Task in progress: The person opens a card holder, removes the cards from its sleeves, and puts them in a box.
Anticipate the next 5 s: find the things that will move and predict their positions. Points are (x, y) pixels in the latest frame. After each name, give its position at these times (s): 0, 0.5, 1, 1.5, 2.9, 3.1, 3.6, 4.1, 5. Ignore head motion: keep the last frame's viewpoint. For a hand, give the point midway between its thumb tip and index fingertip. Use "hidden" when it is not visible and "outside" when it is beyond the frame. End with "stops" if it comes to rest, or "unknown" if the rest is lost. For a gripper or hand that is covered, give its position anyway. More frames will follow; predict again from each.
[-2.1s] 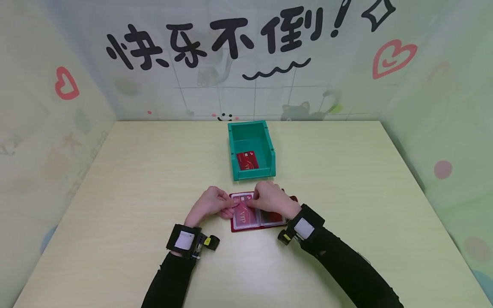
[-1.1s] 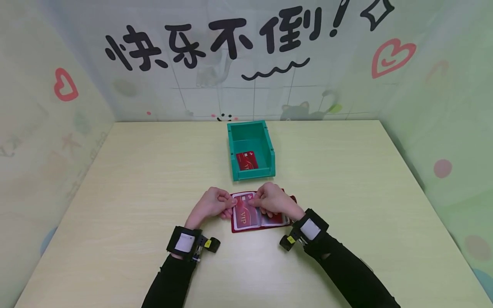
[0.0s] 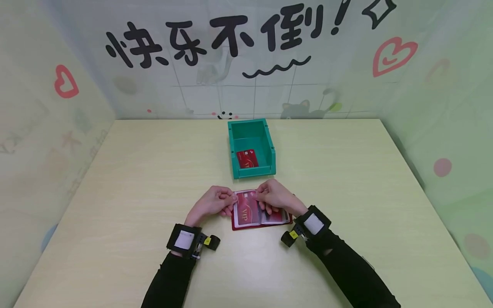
red VIP card: (248, 208) (256, 207) (266, 204) (262, 169) (246, 159) stops
red VIP card: (273, 216) (273, 216) (273, 216) (273, 216) (273, 216) (273, 216) (273, 216) (273, 216) (278, 202)
left hand: (235, 198) (235, 199) (234, 200) (234, 200) (234, 200) (234, 200) (234, 199) (233, 193) (260, 192)
right hand: (251, 198) (258, 196) (264, 192) (257, 157) (244, 159) (244, 158) (249, 155) (271, 177) (273, 187)

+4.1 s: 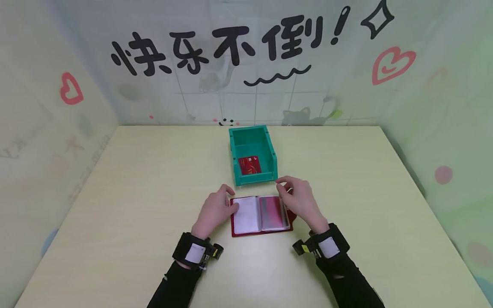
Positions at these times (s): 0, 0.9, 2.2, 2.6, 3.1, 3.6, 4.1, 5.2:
red VIP card: (271, 212) (273, 210) (253, 212) (246, 213) (246, 214) (246, 215) (246, 216) (249, 218)
left hand: (234, 199) (261, 198) (252, 190) (240, 199) (238, 203) (236, 208) stops
right hand: (271, 183) (274, 193) (272, 194) (270, 195) (252, 204) (249, 206) (250, 208) (252, 211)

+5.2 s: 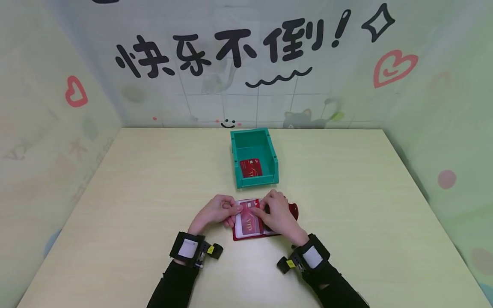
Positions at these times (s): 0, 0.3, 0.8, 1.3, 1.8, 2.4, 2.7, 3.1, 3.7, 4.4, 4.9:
red VIP card: (250, 217) (253, 215) (262, 212) (264, 194) (261, 170) (252, 157) (251, 162) (250, 166) (248, 166) (253, 166) (253, 166)
left hand: (237, 208) (237, 208) (237, 208) (237, 207) (237, 207) (237, 208) (237, 208) (237, 209) (238, 207) (243, 201) (262, 199)
right hand: (253, 211) (256, 209) (263, 204) (264, 187) (259, 164) (250, 149) (248, 150) (248, 153) (247, 157) (259, 178) (273, 198)

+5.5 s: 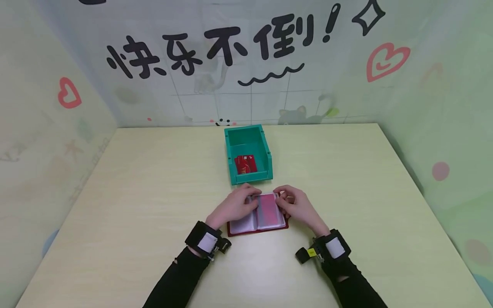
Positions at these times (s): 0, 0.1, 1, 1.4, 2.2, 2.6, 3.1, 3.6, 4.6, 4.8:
red VIP card: (268, 210) (268, 210) (259, 208) (247, 212) (242, 215) (242, 215) (244, 215) (245, 215) (262, 200) (260, 188)
left hand: (257, 196) (256, 196) (254, 190) (245, 193) (234, 207) stops
right hand: (270, 195) (270, 195) (267, 195) (262, 200) (248, 199) (248, 202) (248, 203) (250, 203) (262, 187) (259, 176)

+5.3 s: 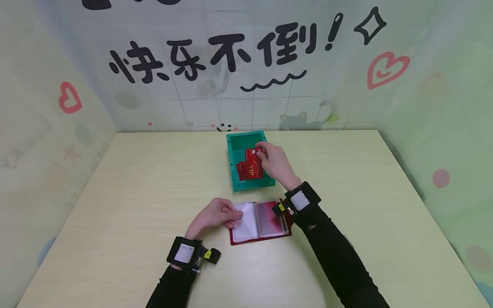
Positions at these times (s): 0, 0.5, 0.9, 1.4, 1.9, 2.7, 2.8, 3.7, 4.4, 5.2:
red VIP card: (254, 163) (247, 165) (247, 169) (244, 169) (248, 169) stops
red VIP card: (270, 219) (270, 219) (270, 219) (270, 219) (270, 219) (270, 219) (272, 215) (261, 216) (247, 218) (244, 222)
left hand: (237, 214) (238, 214) (237, 213) (237, 212) (236, 211) (255, 203) (258, 202) (256, 197) (241, 200) (233, 211)
right hand: (252, 151) (244, 155) (244, 162) (243, 165) (245, 164) (270, 200) (270, 200) (267, 199) (251, 206) (246, 208)

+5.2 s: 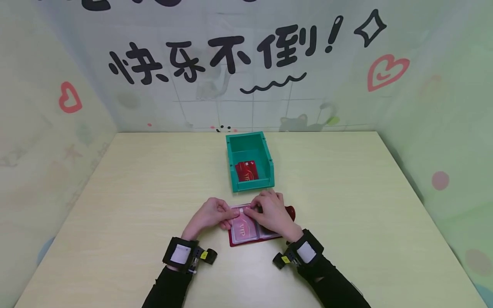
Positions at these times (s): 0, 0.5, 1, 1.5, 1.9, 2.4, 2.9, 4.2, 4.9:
red VIP card: (243, 224) (244, 224) (244, 224) (245, 224) (248, 222) (257, 220) (265, 203) (245, 168) (245, 171)
right hand: (245, 210) (246, 210) (247, 208) (248, 208) (250, 209) (258, 208) (263, 193) (242, 161) (242, 165)

